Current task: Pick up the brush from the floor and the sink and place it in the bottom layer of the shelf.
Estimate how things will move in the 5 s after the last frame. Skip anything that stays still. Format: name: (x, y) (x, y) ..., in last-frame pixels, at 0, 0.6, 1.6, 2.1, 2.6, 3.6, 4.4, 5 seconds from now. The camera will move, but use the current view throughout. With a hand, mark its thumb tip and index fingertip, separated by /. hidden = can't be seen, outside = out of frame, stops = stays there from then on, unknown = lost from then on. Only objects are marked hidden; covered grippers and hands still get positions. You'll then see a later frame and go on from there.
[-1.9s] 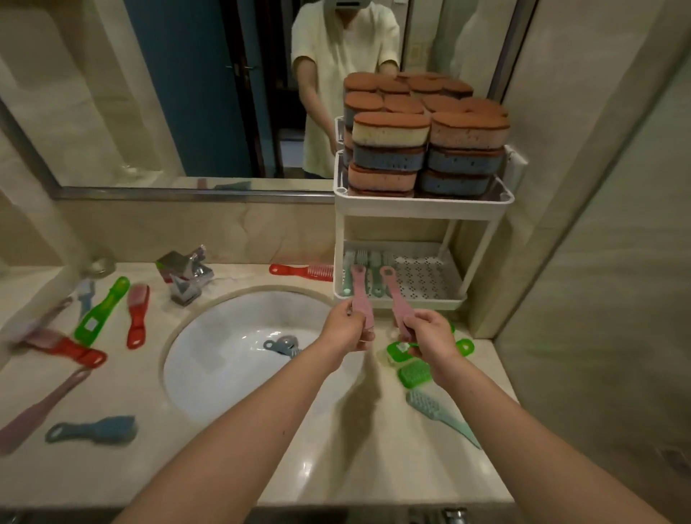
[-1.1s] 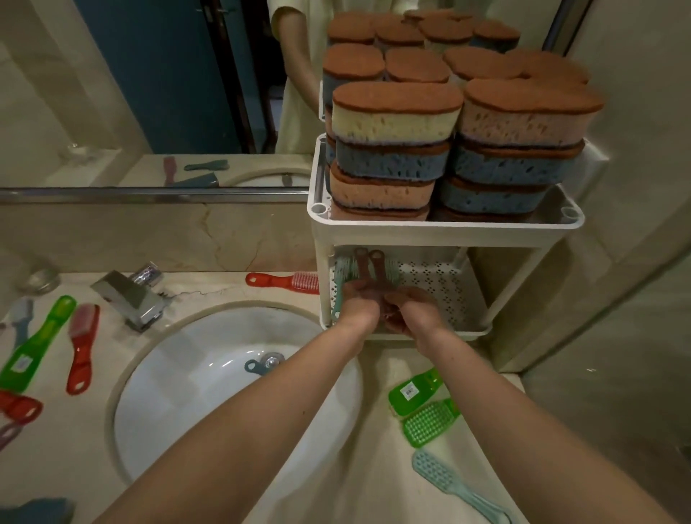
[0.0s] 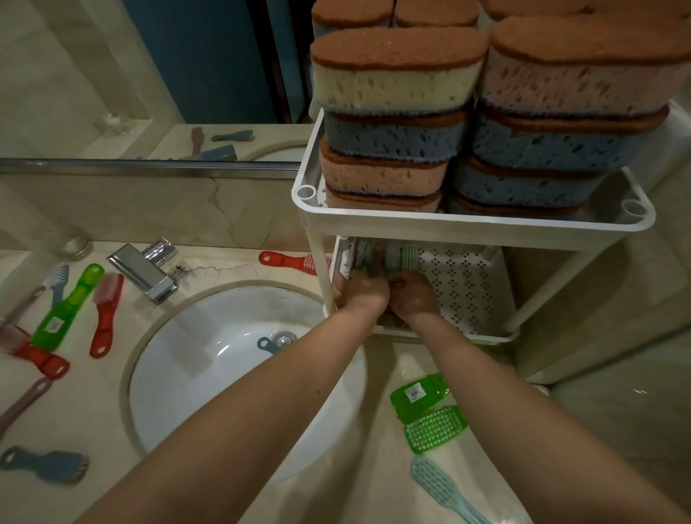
pink brush: (19, 408) (19, 408) (19, 408) (19, 408) (19, 408) (35, 421) (6, 361) outside
left hand: (358, 276)/(352, 276) (367, 281)/(365, 261) (372, 288)/(362, 238) (325, 333)/(326, 321) (164, 436)/(165, 418) outside outside outside
right hand: (382, 286)/(375, 292) (373, 285)/(376, 282) (386, 292)/(374, 282) (355, 334)/(342, 324) (224, 412)/(208, 403) outside outside outside

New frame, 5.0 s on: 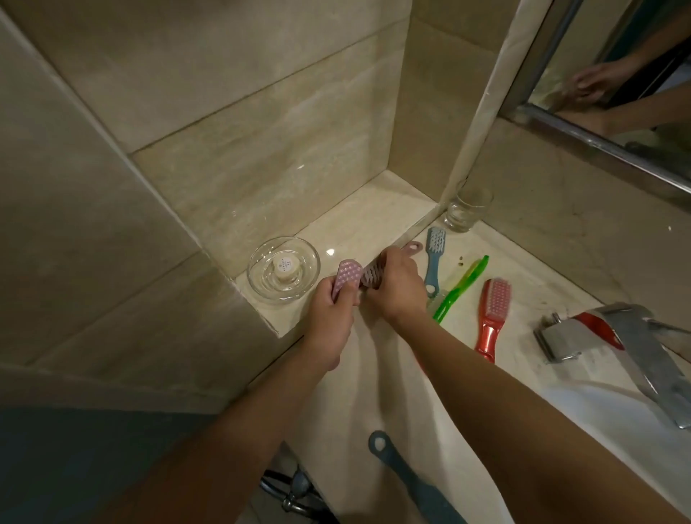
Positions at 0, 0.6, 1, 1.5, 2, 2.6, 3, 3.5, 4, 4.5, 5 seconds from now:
pink brush: (344, 287) (346, 303) (335, 320) (329, 323) (348, 352) (480, 417) outside outside outside outside outside
pink brush with white bristles: (387, 266) (387, 277) (369, 288) (361, 304) (379, 334) (545, 380) outside outside outside outside outside
left hand: (349, 279)/(352, 289) (351, 291)/(354, 293) (339, 298)/(342, 308) (330, 309)/(332, 310) (356, 321)/(358, 326) (536, 436)/(524, 423) outside outside outside outside outside
right hand: (366, 286)/(380, 260) (392, 284)/(391, 263) (365, 317)/(365, 287) (356, 314)/(357, 293) (391, 314)/(392, 309) (572, 419)/(613, 402) outside outside outside outside outside

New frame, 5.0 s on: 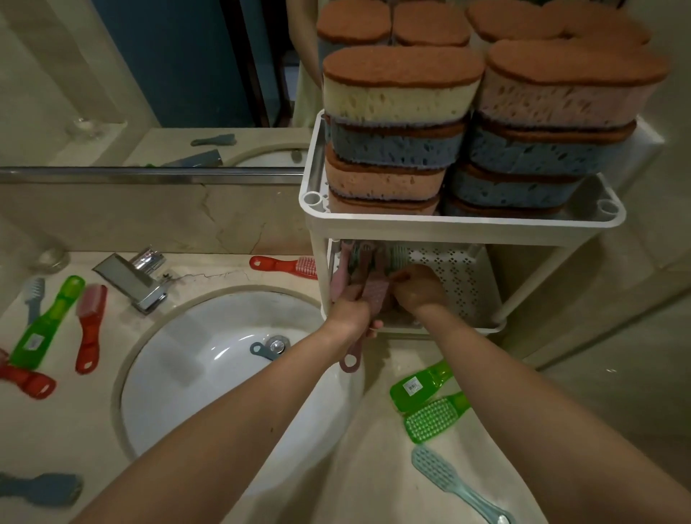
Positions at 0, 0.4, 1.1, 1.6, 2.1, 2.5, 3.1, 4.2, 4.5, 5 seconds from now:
pink brush: (364, 316) (399, 291) (420, 276) (397, 280) stops
green brush: (423, 385) (423, 385) (423, 385) (423, 385) (423, 385) (423, 385) (435, 382) (445, 310) (432, 286) (420, 280)
left hand: (373, 298)/(376, 292) (397, 281)/(393, 274) (405, 309)/(405, 291) (398, 310)/(393, 283) (400, 325)/(408, 295) (408, 368)/(415, 347) (407, 404)/(412, 368) (412, 308)/(413, 283) (419, 309)/(423, 286) (412, 310)/(411, 290)
right hand: (392, 284)/(383, 287) (397, 271)/(396, 279) (426, 266)/(426, 274) (406, 288)/(405, 285) (415, 301)/(412, 296) (438, 341)/(431, 336) (442, 405)/(425, 363) (440, 292)/(439, 292) (440, 282)/(435, 272) (426, 284)/(417, 275)

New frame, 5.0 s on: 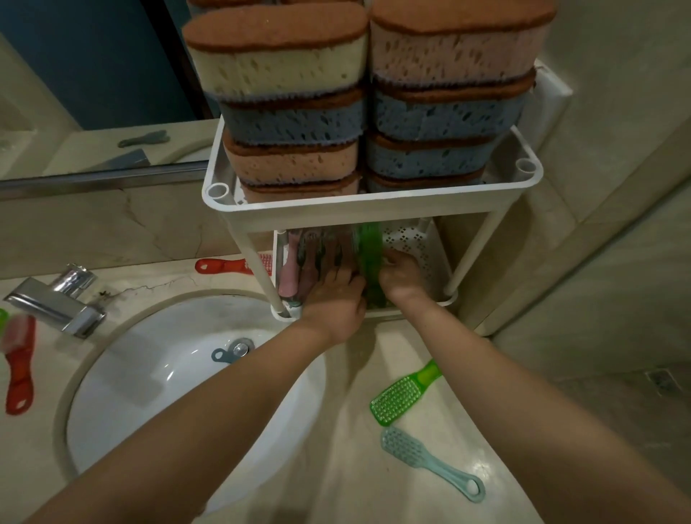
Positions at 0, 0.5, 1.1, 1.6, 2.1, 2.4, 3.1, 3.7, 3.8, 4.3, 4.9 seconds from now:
green brush: (409, 391) (413, 389) (404, 326) (404, 271) (390, 258) stops
red brush: (234, 266) (234, 266) (234, 266) (234, 266) (234, 266) (234, 266) (234, 266) (233, 272) (231, 277) (137, 363) outside
left hand: (364, 294)/(363, 274) (379, 338)/(395, 321) (381, 334)/(377, 290) (377, 292)/(385, 263) (370, 290)/(380, 266) (336, 311)/(357, 291) (167, 325)/(174, 311) (186, 306)/(189, 291) (184, 307)/(187, 294) (150, 344)/(153, 323) outside
right hand: (377, 265)/(368, 258) (408, 373)/(392, 355) (394, 347)/(409, 314) (409, 271)/(403, 254) (389, 260)/(382, 260) (378, 286)/(360, 283) (211, 305)/(217, 281) (251, 291)/(250, 262) (251, 294)/(247, 273) (169, 343)/(153, 338) outside/(5, 356)

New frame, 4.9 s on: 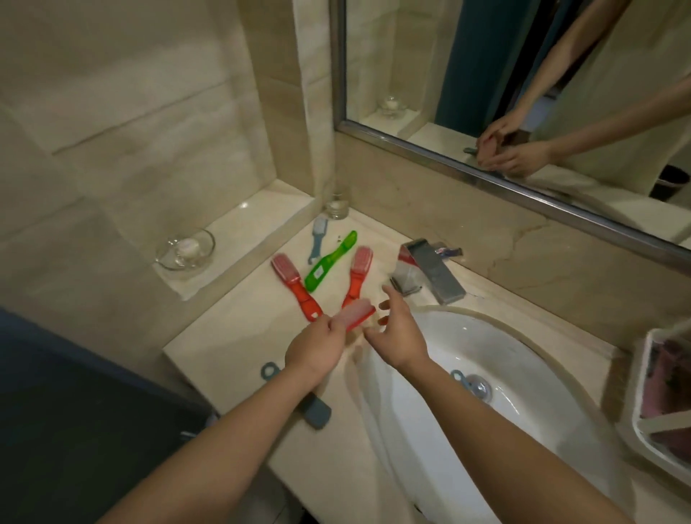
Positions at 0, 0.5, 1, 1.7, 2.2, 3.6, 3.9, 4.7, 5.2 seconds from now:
green brush: (330, 260) (329, 257) (316, 259) (480, 406) outside outside outside outside outside
red brush: (337, 325) (276, 293) (274, 281) (437, 354) (649, 519) outside outside outside outside
left hand: (337, 315)/(338, 327) (282, 279)/(281, 288) (276, 268)/(274, 272) (441, 348)/(438, 352) (661, 517)/outside outside outside outside outside
right hand: (364, 326)/(382, 285) (314, 276)/(305, 249) (320, 258)/(310, 248) (486, 350)/(488, 331) outside/(687, 505) outside outside outside outside

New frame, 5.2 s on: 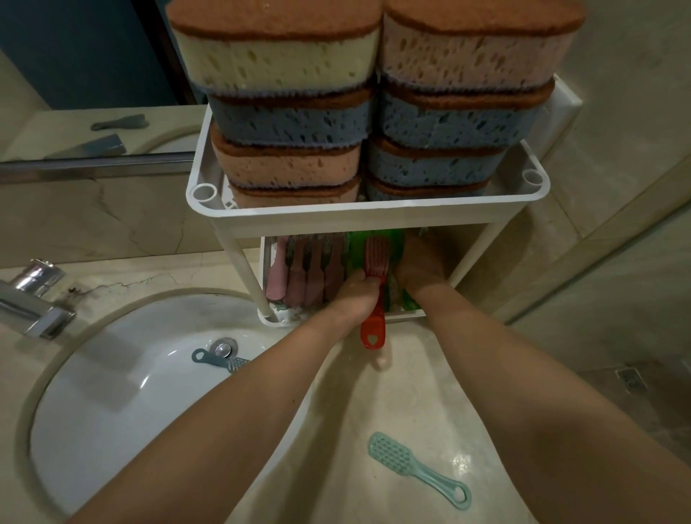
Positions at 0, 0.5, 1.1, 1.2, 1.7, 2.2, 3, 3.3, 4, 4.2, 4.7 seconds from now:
green brush: (401, 259) (406, 282) (406, 292) (406, 292) (406, 292) (406, 292) (398, 259) stops
red brush: (375, 290) (352, 282) (379, 232) (387, 238) (364, 264) (367, 263) (380, 289) stops
left hand: (372, 274)/(379, 277) (345, 265)/(357, 267) (336, 255)/(344, 241) (337, 261)/(345, 253) (346, 263)/(359, 277) (349, 284)/(357, 274) (383, 270)/(396, 243) (387, 275)/(390, 245) stops
right hand: (398, 250)/(397, 248) (393, 222)/(390, 230) (376, 220)/(391, 211) (371, 248)/(382, 223) (359, 306)/(361, 294) (386, 292)/(385, 267) (396, 265)/(409, 234) (391, 259)/(412, 223) (393, 256)/(402, 228) (399, 255)/(411, 232) (398, 261)/(417, 222)

